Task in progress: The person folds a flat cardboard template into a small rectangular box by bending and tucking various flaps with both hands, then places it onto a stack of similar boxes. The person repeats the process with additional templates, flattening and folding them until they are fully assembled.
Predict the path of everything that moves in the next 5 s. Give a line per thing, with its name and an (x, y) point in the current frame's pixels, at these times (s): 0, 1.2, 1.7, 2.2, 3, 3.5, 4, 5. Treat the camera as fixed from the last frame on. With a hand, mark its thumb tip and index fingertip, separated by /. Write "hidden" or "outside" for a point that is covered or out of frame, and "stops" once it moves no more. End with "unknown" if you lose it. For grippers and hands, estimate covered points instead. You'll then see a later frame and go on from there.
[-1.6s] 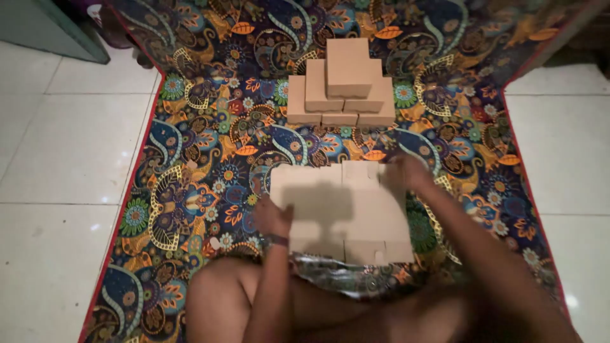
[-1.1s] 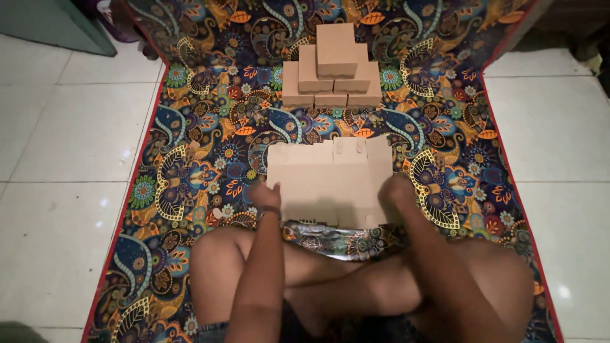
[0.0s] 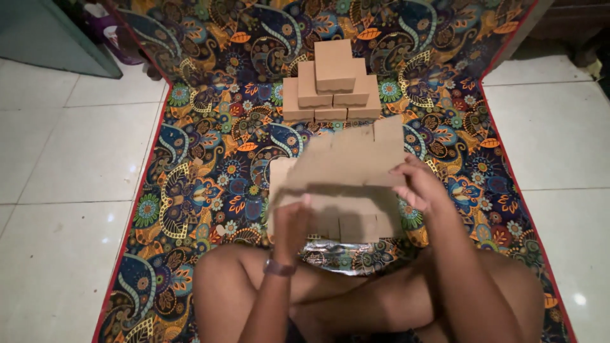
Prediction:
foldable cardboard box template: (341, 164) (324, 180) (325, 185) (326, 183) (331, 185) (331, 188) (323, 186) (317, 174)
left hand: (304, 199)/(307, 225) (298, 210)/(292, 200) (300, 201)/(284, 192) (300, 194)/(293, 190) (301, 199)/(289, 190) (296, 202)/(287, 193) (297, 201)/(291, 188) (320, 208)/(317, 186)
right hand: (395, 171)/(395, 157) (373, 193)/(378, 181) (362, 134)/(369, 115) (338, 82)/(335, 66) (338, 84)/(335, 70) (353, 114)/(372, 99) (353, 191)/(357, 190) (319, 206)/(324, 191)

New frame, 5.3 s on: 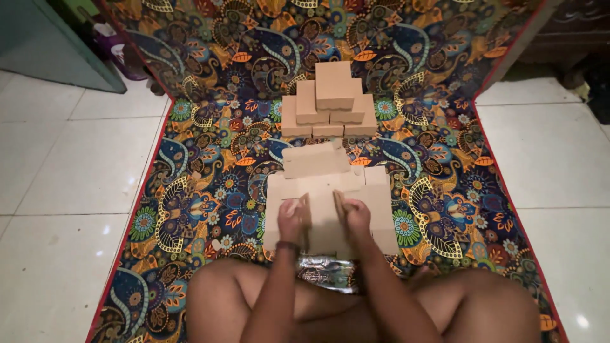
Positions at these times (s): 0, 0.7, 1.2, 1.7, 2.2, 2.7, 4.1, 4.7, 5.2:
foldable cardboard box template: (322, 195) (323, 210) (323, 210) (331, 223) (329, 227) (331, 227) (330, 212) (332, 210) (330, 200)
left hand: (301, 207)/(291, 200) (308, 220)/(308, 210) (307, 217)/(309, 211) (309, 217)/(301, 199) (311, 217)/(309, 201) (309, 208)/(306, 191) (298, 179)/(286, 164) (308, 253)/(314, 236) (314, 238)/(301, 232)
right hand: (343, 205)/(343, 205) (343, 221)/(337, 206) (340, 211)/(342, 211) (345, 215)/(357, 198) (344, 215)/(338, 203) (346, 199)/(337, 188) (351, 183)/(356, 166) (359, 266)/(349, 250) (359, 241)/(353, 231)

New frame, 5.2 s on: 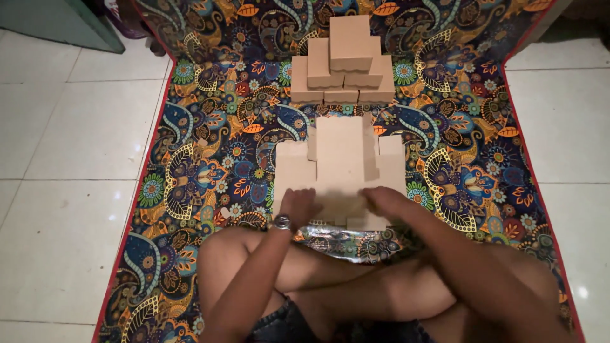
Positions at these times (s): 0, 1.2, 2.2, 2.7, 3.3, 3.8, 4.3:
foldable cardboard box template: (341, 170) (340, 168) (338, 169) (343, 189) (332, 193) (336, 183) (326, 194)
left hand: (323, 208)/(311, 201) (307, 177)/(288, 156) (340, 217)/(340, 189) (307, 210)/(314, 197) (314, 182)/(325, 162) (325, 127)/(340, 126) (309, 148)/(320, 141)
right hand: (370, 212)/(364, 202) (365, 200)/(355, 189) (360, 178)/(362, 165) (331, 222)/(331, 209) (374, 168)/(374, 163) (380, 140)/(376, 135) (360, 159)/(352, 162)

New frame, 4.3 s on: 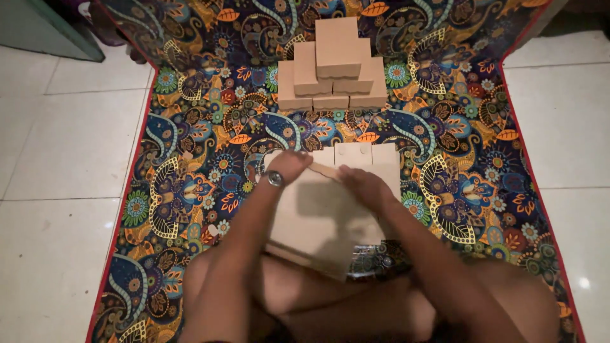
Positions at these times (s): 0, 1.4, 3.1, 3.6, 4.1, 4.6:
foldable cardboard box template: (316, 212) (308, 200) (332, 186) (336, 179) stops
left hand: (298, 164)/(309, 156) (337, 226)/(327, 201) (317, 232)/(315, 231) (307, 216)/(305, 218) (312, 213)/(314, 217) (317, 217)/(317, 220)
right hand: (349, 176)/(342, 178) (341, 192)/(335, 185) (352, 176)/(348, 158) (322, 230)/(329, 229) (317, 218)/(320, 219) (319, 215)/(318, 216)

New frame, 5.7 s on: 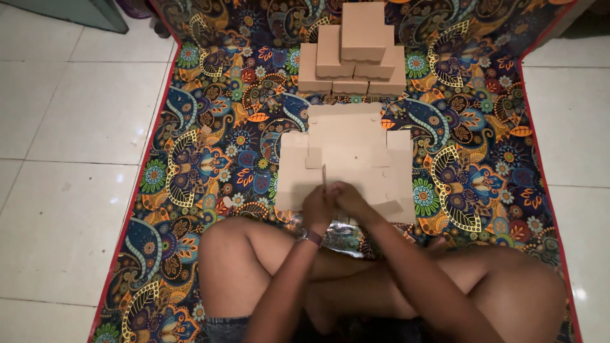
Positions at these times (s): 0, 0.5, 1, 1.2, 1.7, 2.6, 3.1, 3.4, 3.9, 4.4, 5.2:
foldable cardboard box template: (351, 160) (331, 155) (321, 154) (320, 155) (319, 154) (319, 156) (322, 157) (351, 163) (368, 165) (361, 171) (361, 173)
left hand: (333, 192)/(330, 193) (300, 185)/(299, 174) (340, 195)/(333, 198) (333, 186)/(330, 192) (330, 192)/(335, 186) (342, 201)/(338, 188) (315, 180)/(299, 165) (356, 210)/(352, 179) (343, 185)/(344, 173) (331, 182)/(334, 185) (326, 183)/(329, 185)
right hand: (330, 191)/(325, 193) (369, 187)/(375, 188) (353, 193)/(358, 191) (348, 192)/(350, 192) (334, 192)/(335, 195) (334, 193)/(336, 194) (350, 193)/(354, 191) (371, 147)/(370, 151) (366, 164)/(365, 160) (342, 182)/(340, 182) (336, 183)/(334, 185)

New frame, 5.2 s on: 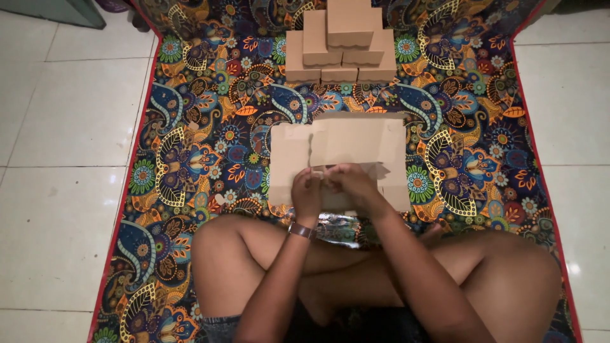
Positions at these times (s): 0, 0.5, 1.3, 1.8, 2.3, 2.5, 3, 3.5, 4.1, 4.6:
foldable cardboard box template: (353, 162) (352, 161) (334, 169) (308, 156) (322, 149) (328, 144) (326, 144) (315, 138) (301, 144) (301, 178)
left hand: (317, 174)/(321, 175) (321, 176)/(318, 173) (314, 184)/(317, 189) (288, 178)/(290, 182) (305, 176)/(295, 166) (305, 192)/(302, 189) (303, 279)/(301, 272) (368, 144)/(348, 159) (319, 144)/(320, 137) (337, 172)/(335, 177)
right hand: (327, 174)/(326, 175) (328, 172)/(327, 170) (313, 184)/(308, 191) (343, 165)/(353, 168) (345, 158)/(354, 163) (351, 158)/(356, 165) (355, 162)/(353, 164) (349, 171)/(352, 158) (344, 162)/(344, 160) (348, 167)/(343, 170)

